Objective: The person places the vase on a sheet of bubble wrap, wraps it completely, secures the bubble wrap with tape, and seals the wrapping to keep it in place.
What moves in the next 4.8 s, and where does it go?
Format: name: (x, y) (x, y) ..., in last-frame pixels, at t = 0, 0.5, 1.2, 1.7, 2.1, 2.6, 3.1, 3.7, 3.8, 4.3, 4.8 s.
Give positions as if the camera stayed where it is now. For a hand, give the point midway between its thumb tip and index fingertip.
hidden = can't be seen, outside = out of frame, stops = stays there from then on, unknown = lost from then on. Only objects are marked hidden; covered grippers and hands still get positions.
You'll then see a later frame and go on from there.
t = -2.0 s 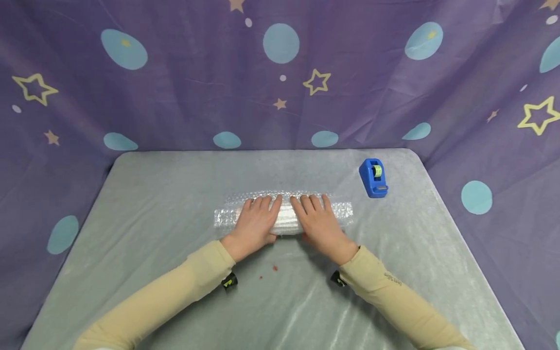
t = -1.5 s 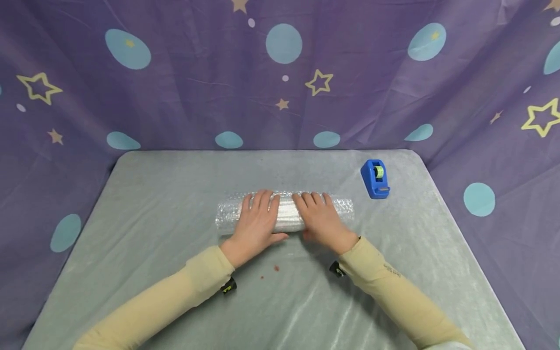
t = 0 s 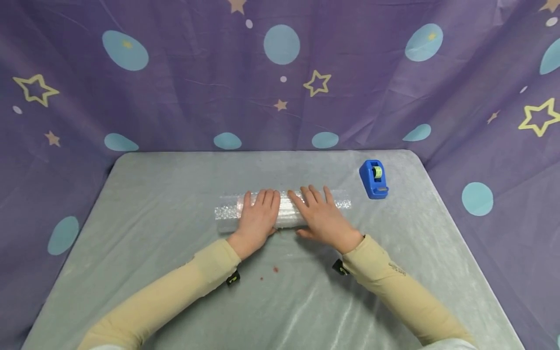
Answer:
vase rolled in bubble wrap: (283, 210) (284, 213) (283, 222) (282, 220) (282, 218) (282, 215) (282, 214) (282, 211) (282, 211) (282, 215) (283, 223)
left hand: (270, 213) (271, 215) (269, 224) (271, 219) (270, 218) (270, 216) (269, 212) (269, 213) (269, 212) (270, 215) (270, 224)

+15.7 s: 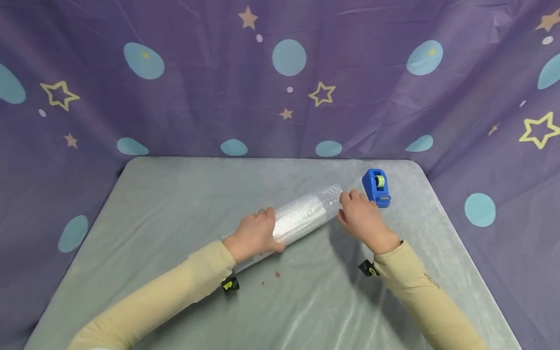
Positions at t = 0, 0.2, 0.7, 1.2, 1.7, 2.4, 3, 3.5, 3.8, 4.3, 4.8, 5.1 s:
strip of clear tape: hidden hidden hidden hidden hidden hidden (386, 195) (393, 201) (396, 207) (396, 205) (391, 204) (391, 205)
left hand: (270, 235) (270, 236) (278, 230) (281, 235) stops
right hand: (338, 208) (341, 211) (365, 217) (384, 192) (378, 189) (379, 192) (379, 192) (387, 199) (391, 207) (388, 200) stops

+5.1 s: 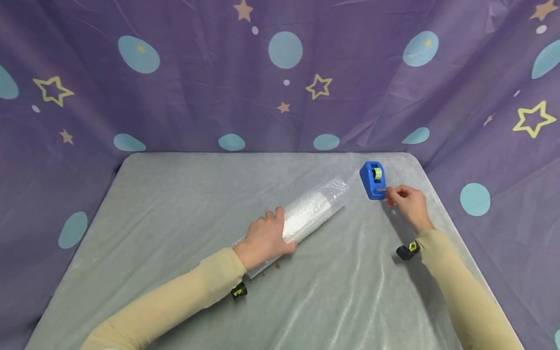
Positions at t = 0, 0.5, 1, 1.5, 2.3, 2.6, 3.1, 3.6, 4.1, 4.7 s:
strip of clear tape: (388, 197) (387, 195) (388, 194) (385, 195) (386, 197) (384, 198) (381, 203) (379, 195) (356, 197) (313, 205)
right hand: (382, 192) (382, 186) (382, 191) (381, 190) (375, 196) (375, 195) (373, 201) (372, 194) (349, 193) (307, 201)

